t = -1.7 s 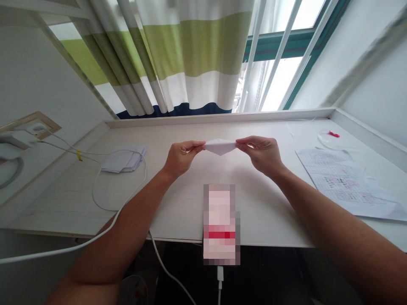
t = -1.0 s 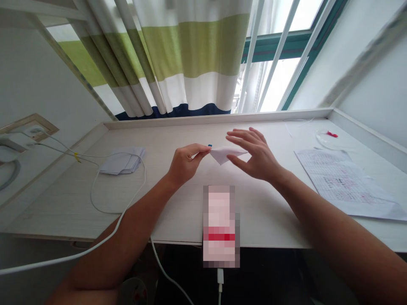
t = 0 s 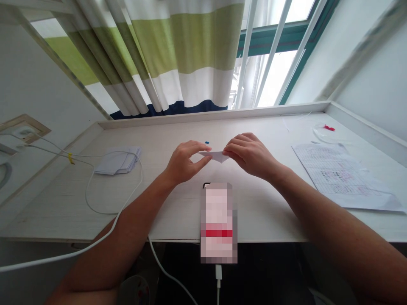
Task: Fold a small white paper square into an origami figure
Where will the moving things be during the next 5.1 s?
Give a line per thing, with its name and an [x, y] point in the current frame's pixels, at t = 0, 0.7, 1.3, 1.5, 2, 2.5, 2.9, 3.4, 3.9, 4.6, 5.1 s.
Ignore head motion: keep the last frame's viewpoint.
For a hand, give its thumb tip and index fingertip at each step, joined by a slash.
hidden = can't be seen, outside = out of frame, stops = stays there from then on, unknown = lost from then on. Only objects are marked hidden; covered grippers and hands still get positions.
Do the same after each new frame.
small white origami paper: [217, 156] [217, 161] [219, 161] [209, 151] [217, 162] [223, 153] [220, 154] [220, 155] [221, 154] [219, 156] [220, 153]
left hand: [212, 157]/[213, 151] [214, 156]/[213, 155] [217, 160]/[216, 160] [207, 151]/[204, 152] [215, 155]/[216, 158] [210, 149]/[210, 157] [215, 161]/[211, 138] [219, 169]/[220, 145] [212, 150]/[217, 152] [212, 153]/[216, 154] [205, 146]/[210, 136]
right hand: [224, 152]/[224, 156] [222, 155]/[223, 155] [224, 153]/[222, 156] [245, 129]/[243, 132] [222, 149]/[221, 154] [231, 140]/[232, 147] [226, 142]/[228, 150] [224, 145]/[221, 148] [225, 147]/[222, 149] [222, 157]/[219, 153] [231, 148]/[225, 151]

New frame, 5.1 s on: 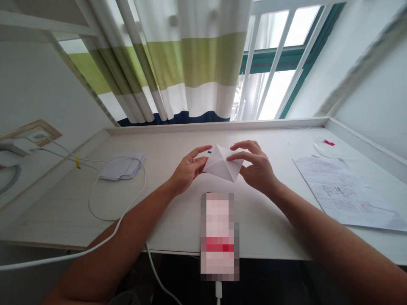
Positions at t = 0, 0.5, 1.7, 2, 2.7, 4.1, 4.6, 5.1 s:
small white origami paper: [222, 164] [219, 155] [218, 159] [219, 162] [219, 158] [218, 159] [219, 161] [218, 166]
left hand: [208, 156]/[213, 147] [212, 159]/[208, 148] [214, 162]/[212, 152] [216, 166]/[216, 159] [203, 159]/[212, 154] [215, 162]/[213, 153] [217, 163]/[217, 158] [218, 164]/[217, 162]
right hand: [233, 159]/[227, 162] [237, 145]/[234, 140] [226, 162]/[226, 147] [224, 165]/[225, 158] [229, 155]/[229, 159] [225, 160]/[223, 153] [222, 160]/[221, 160] [219, 163]/[220, 162]

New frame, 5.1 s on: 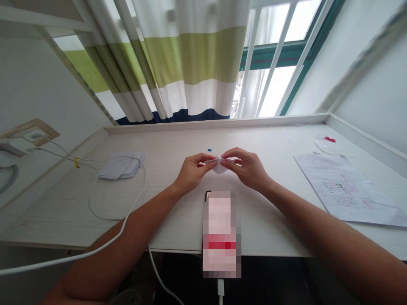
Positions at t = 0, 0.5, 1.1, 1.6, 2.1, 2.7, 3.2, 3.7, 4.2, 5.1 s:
left hand: [219, 162]/[218, 160] [220, 164]/[218, 163] [220, 164]/[217, 161] [219, 162]/[218, 162] [221, 163]/[215, 162] [221, 164]/[215, 154] [227, 168]/[226, 169] [227, 169]/[226, 173] [225, 165]/[221, 170] [225, 173]/[217, 166]
right hand: [220, 161]/[221, 160] [218, 162]/[220, 163] [218, 166]/[218, 168] [219, 164]/[219, 165] [224, 156]/[227, 158] [224, 155]/[223, 157] [225, 155]/[225, 162] [223, 157]/[229, 168] [220, 154]/[234, 174] [224, 156]/[233, 168]

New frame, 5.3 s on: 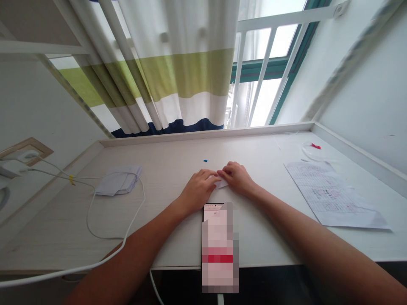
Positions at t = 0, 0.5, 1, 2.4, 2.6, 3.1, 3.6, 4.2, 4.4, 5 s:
right hand: [218, 170]/[224, 179] [219, 172]/[219, 167] [224, 182]/[217, 181] [225, 176]/[222, 180] [222, 173]/[221, 178] [220, 173]/[221, 179] [220, 173]/[221, 178] [224, 173]/[222, 176] [222, 176]/[221, 177] [223, 176]/[221, 177]

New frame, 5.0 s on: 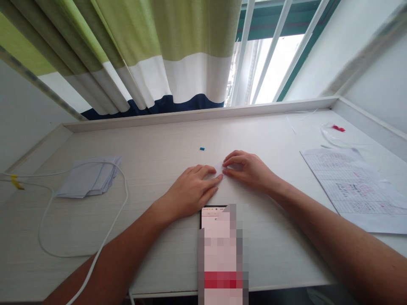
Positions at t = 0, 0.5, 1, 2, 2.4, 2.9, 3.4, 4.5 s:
right hand: [225, 169]/[222, 169] [225, 162]/[227, 163] [223, 163]/[226, 163] [220, 161]/[223, 157] [221, 162]/[224, 162] [221, 163]/[222, 166] [220, 163]/[223, 164] [220, 163]/[227, 164]

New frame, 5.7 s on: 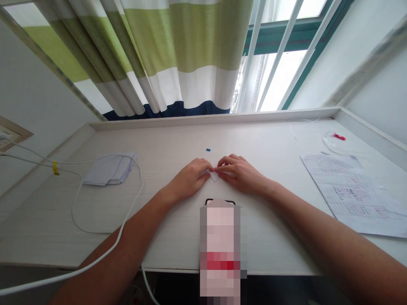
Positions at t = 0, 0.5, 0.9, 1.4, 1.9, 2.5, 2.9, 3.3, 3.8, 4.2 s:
left hand: [208, 173]/[215, 173] [210, 174]/[211, 174] [211, 179]/[212, 175] [213, 180]/[213, 178] [214, 182]/[214, 175] [213, 178]/[214, 178] [214, 174]/[212, 177] stops
right hand: [219, 173]/[212, 176] [217, 183]/[215, 176] [223, 181]/[216, 177] [225, 181]/[215, 176] [223, 183]/[216, 180] [220, 181]/[216, 180] [219, 183]/[217, 182] [226, 186]/[217, 184] [219, 180]/[219, 182] [220, 180]/[216, 179]

